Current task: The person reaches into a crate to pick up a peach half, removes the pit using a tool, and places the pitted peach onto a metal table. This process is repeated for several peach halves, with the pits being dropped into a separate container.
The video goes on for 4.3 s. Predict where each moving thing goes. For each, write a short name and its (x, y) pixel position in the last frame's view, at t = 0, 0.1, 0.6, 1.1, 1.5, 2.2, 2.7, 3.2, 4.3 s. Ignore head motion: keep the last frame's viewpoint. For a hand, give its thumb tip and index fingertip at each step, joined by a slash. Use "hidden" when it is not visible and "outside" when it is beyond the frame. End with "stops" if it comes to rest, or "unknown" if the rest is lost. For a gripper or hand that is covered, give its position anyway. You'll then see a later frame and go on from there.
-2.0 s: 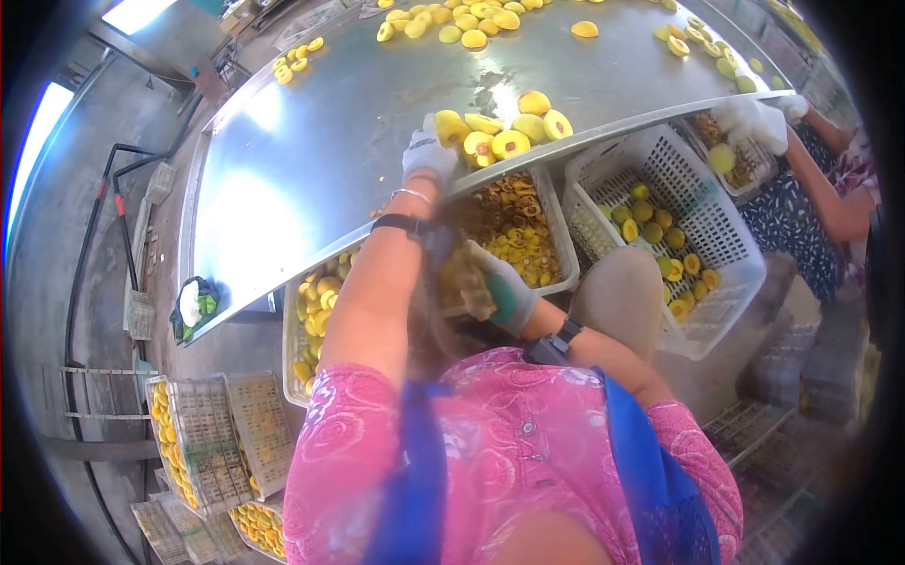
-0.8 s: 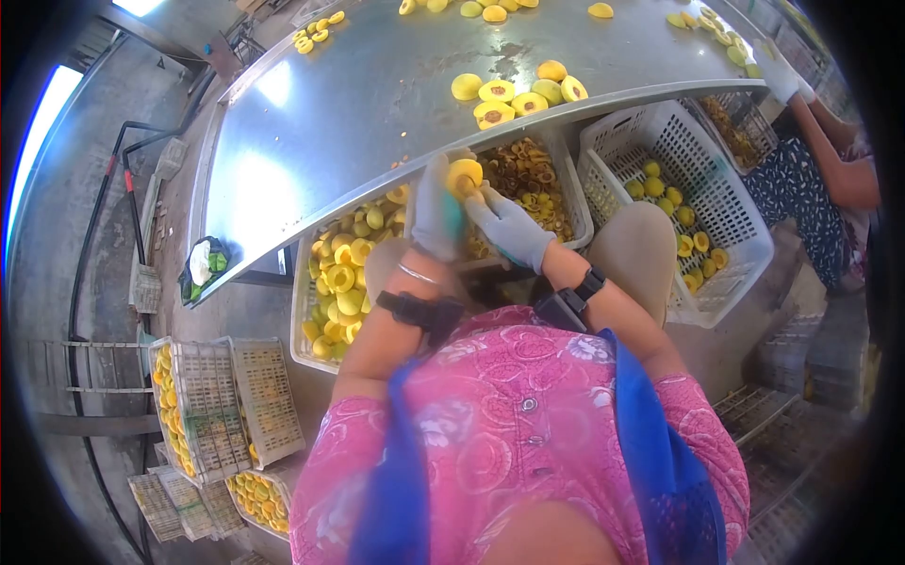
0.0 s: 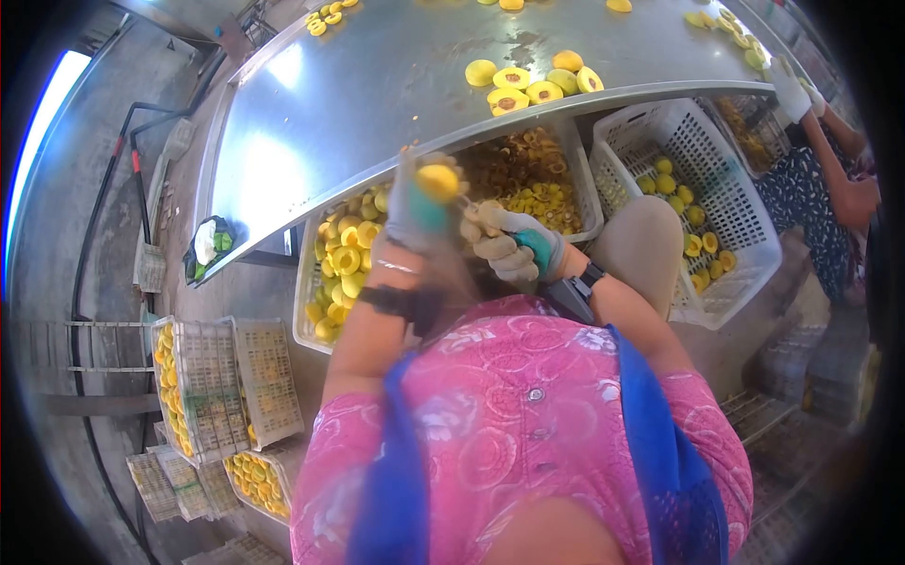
pitting tool with wooden handle: (471, 212) (484, 195) (506, 166) (499, 168) (489, 166) (481, 181) (479, 192) (479, 193) (464, 217)
yellow peach half: (437, 181) (397, 197) hidden hidden hidden hidden hidden hidden hidden
yellow-green peach half: (481, 72) (481, 72) (482, 71) (457, 97) (460, 144) (469, 165) (471, 173) (474, 174) (467, 194)
left hand: (403, 154)/(442, 163) (372, 167)/(404, 178) (476, 87)/(464, 60) (460, 93)/(457, 84) (440, 131)/(462, 122) (445, 147)/(467, 148) (442, 141)/(475, 153) (446, 145)/(475, 160) (441, 155)/(477, 180)
right hand: (483, 206)/(480, 231) (496, 193)/(488, 217) (516, 164)/(498, 182) (507, 169)/(489, 192) (488, 175)/(484, 188) (478, 187)/(474, 196) (480, 194)/(473, 214) (479, 197)/(469, 213) (474, 215)/(470, 240)

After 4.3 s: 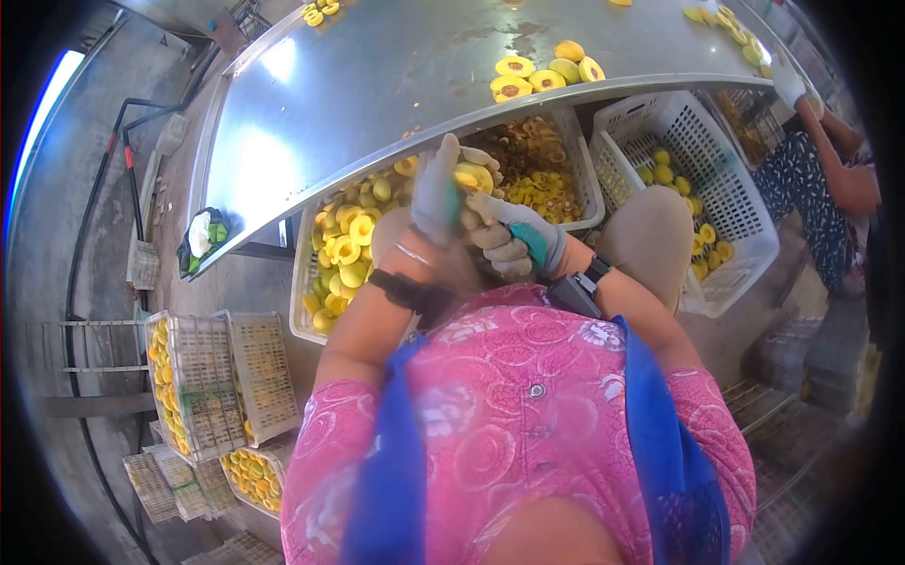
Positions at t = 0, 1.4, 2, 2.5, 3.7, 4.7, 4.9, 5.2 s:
pitting tool with wooden handle: (472, 199) (448, 212) (488, 174) (537, 153) (496, 145) (464, 181) (462, 187) (469, 189)
yellow-green peach half: (472, 178) (443, 187) hidden hidden hidden hidden hidden hidden
yellow peach half: (511, 89) (511, 89) (511, 89) (511, 89) (478, 130) (459, 161) (461, 166) (470, 168)
left hand: (449, 137)/(484, 162) (405, 162)/(434, 164) (364, 188)/(367, 178) (480, 141)/(470, 130) (439, 117)/(476, 109) (419, 139)/(457, 139) (424, 141)/(462, 147) (439, 137)/(470, 150)
right hand: (482, 197)/(478, 222) (461, 211)/(459, 238) (485, 190)/(499, 174) (532, 165)/(545, 152) (496, 152)/(495, 160) (463, 184)/(467, 199) (464, 191)/(468, 212) (468, 191)/(470, 214)

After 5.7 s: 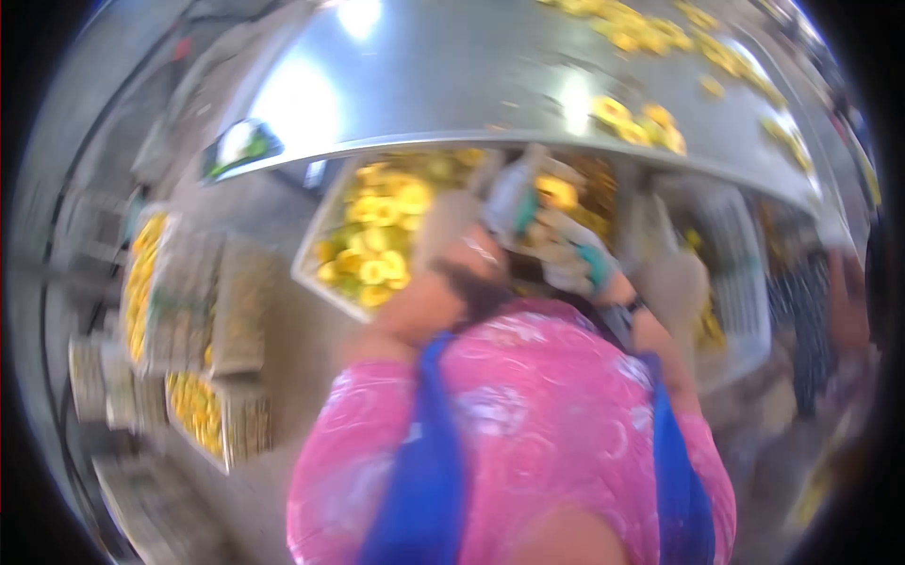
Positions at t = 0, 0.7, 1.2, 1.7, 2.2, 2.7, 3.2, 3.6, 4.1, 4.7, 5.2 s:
pitting tool with wooden handle: (549, 215) (580, 197) (587, 189) (593, 169) (584, 178) (574, 186) (564, 210) (543, 211) (576, 195) (592, 193) (599, 177)
yellow peach half: (609, 112) (609, 112) (609, 122) (579, 148) (579, 163) (575, 173) (572, 191) (533, 179) hidden hidden hidden
yellow peach half: (632, 133) (632, 133) (632, 133) (632, 133) (632, 133) (632, 133) (632, 133) (632, 133) (632, 133) (625, 131) (585, 135)
left hand: (545, 147)/(575, 183) (569, 102)/(554, 81) (615, 128)/(603, 103) (568, 126)/(586, 131) (563, 144)/(581, 143) (563, 134)/(584, 157) (566, 159)/(576, 181) (510, 135)/(534, 150) (528, 113)/(516, 99) (630, 136)/(623, 116) (576, 112)/(587, 120)
right hand: (555, 212)/(553, 232) (585, 191)/(573, 206) (591, 188)/(572, 200) (598, 173)/(577, 187) (583, 182)/(568, 187) (575, 192)/(558, 202) (569, 204)/(554, 223) (556, 206)/(547, 231) (583, 197)/(567, 209) (597, 189)/(573, 203) (604, 183)/(583, 196)

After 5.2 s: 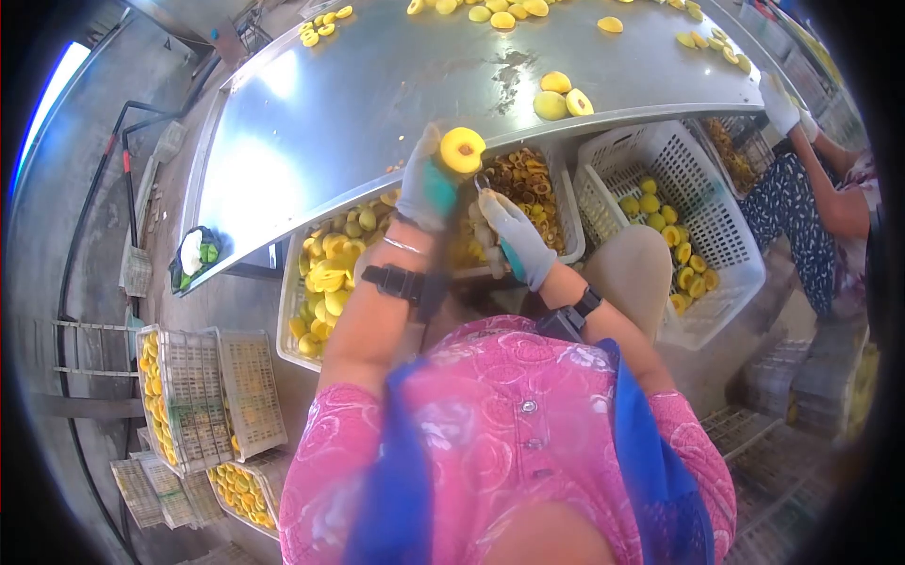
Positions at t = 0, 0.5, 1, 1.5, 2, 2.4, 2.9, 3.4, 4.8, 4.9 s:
pitting tool with wooden handle: (484, 189) (481, 196) (462, 218) (444, 239) (443, 241) (478, 206) (521, 191) (500, 185) (471, 212) (469, 217)
yellow peach half: (461, 150) (469, 184) (451, 197) (429, 216) (363, 223) hidden hidden hidden hidden hidden
greenish peach half: (550, 105) (550, 105) (550, 105) (550, 105) (550, 105) (550, 105) (555, 102) (478, 124) (472, 191) (471, 197)
left hand: (437, 133)/(457, 133) (450, 176)/(465, 166) (432, 182)/(445, 171) (402, 180)/(426, 192) (329, 200)/(353, 198) (388, 146)/(384, 136) (558, 114)/(553, 95) (460, 115)/(471, 104) (446, 159)/(472, 172) (450, 163)/(478, 186)
right hand: (489, 194)/(476, 214) (482, 201)/(474, 218) (466, 234)/(464, 221) (442, 231)/(440, 249) (448, 228)/(444, 252) (488, 207)/(478, 222) (525, 189)/(506, 203) (506, 185)/(488, 206) (471, 208)/(466, 230) (471, 218)/(468, 244)

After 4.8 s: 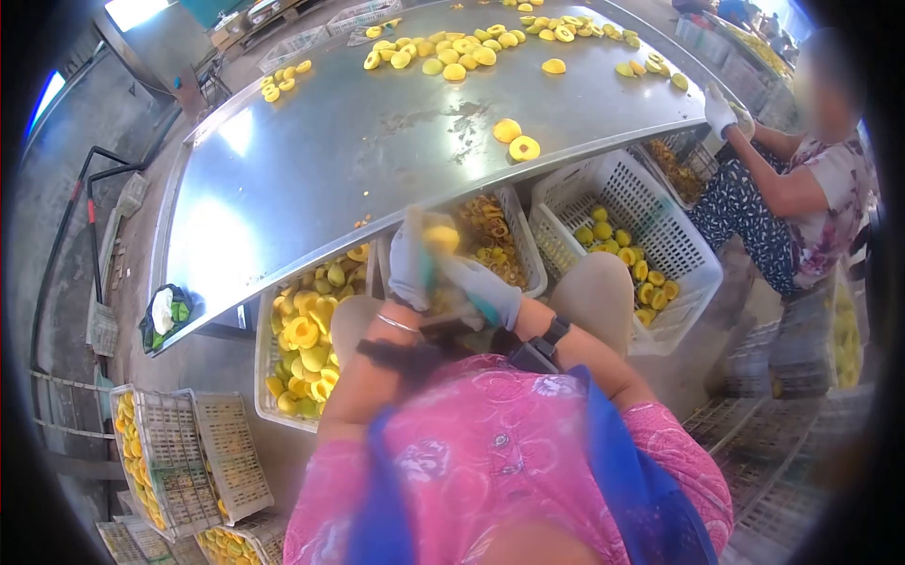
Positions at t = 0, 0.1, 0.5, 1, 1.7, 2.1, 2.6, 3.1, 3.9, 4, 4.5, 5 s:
pitting tool with wooden handle: (443, 258) (442, 263) (423, 280) (447, 261) (463, 255) (472, 251) (455, 237) (447, 254) (429, 271) (437, 266) (461, 249) (468, 243)
greenish peach half: (441, 239) (442, 245) (422, 260) hidden hidden hidden hidden hidden hidden hidden hidden hidden
yellow peach half: (525, 148) (525, 148) (525, 148) (525, 148) (526, 148) (457, 158) (441, 219) (437, 238) (317, 290) hidden hidden hidden
orange-yellow peach half: (506, 131) (506, 131) (506, 131) (506, 131) (506, 131) (506, 131) (506, 131) (506, 131) (506, 131) (506, 131) (506, 131) (464, 152)
left hand: (417, 211)/(440, 221) (421, 214)/(447, 233) (390, 223)/(431, 242) (300, 255)/(300, 253) (530, 154)/(523, 137) (452, 147)/(457, 148) (424, 209)/(438, 198) (411, 215)/(444, 220) (296, 265)/(323, 271) (280, 274)/(294, 276) (505, 140)/(494, 115) (468, 140)/(468, 138)
right hand: (443, 254)/(439, 275) (444, 263)/(443, 288) (430, 277)/(432, 300) (456, 257)/(449, 276) (461, 255)/(450, 278) (474, 244)/(460, 264) (457, 238)/(451, 252) (444, 256)/(437, 265) (442, 265)/(433, 289) (447, 261)/(435, 282) (471, 242)/(458, 262) (472, 235)/(457, 256)

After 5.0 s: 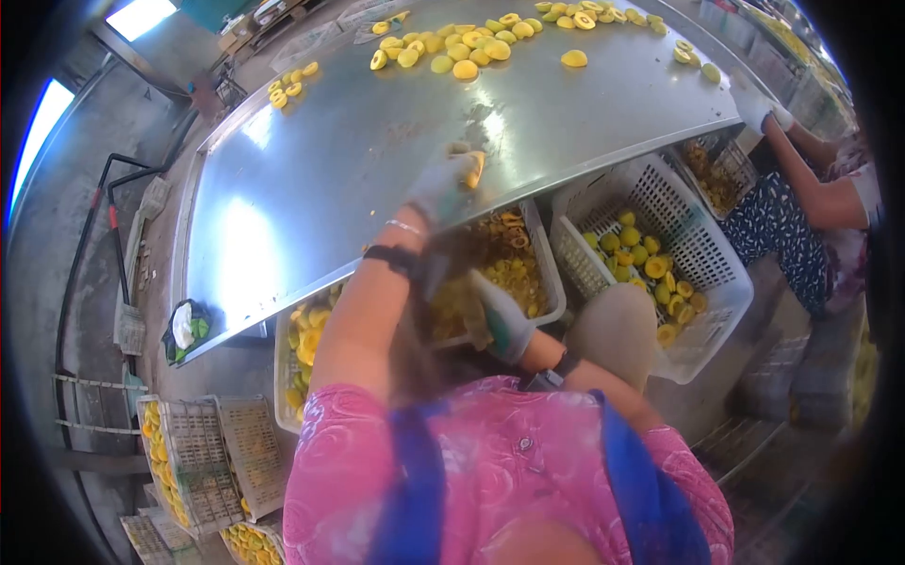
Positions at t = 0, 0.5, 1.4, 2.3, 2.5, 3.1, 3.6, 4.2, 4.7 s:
pitting tool with wooden handle: (474, 278) (442, 282) (428, 322) (425, 321) (413, 284) (433, 87) (427, 45) (371, 38) (396, 65)
orange-yellow peach half: (472, 168) (423, 256) (431, 289) hidden hidden hidden hidden hidden hidden
greenish peach half: (441, 64) (441, 64) (441, 64) (441, 64) (441, 64) (441, 64) (437, 67) (435, 79) (434, 89)
yellow peach half with pit: (379, 61) (379, 61) (379, 61) (379, 61) (379, 61) (379, 61) (379, 61) (378, 64) (380, 89)
left hand: (473, 158)/(475, 154) (427, 261)/(422, 241) (394, 272)/(431, 282) (268, 330)/(279, 323) (257, 301)/(263, 295) (346, 144)/(329, 142) (376, 99)/(356, 92) stops
right hand: (479, 270)/(463, 291) (440, 290)/(439, 302) (430, 323)/(433, 345) (423, 320)/(429, 339) (411, 298)/(424, 301) (424, 94)/(436, 96) (420, 52)/(434, 50) (367, 43)/(373, 42) (394, 67)/(392, 65)

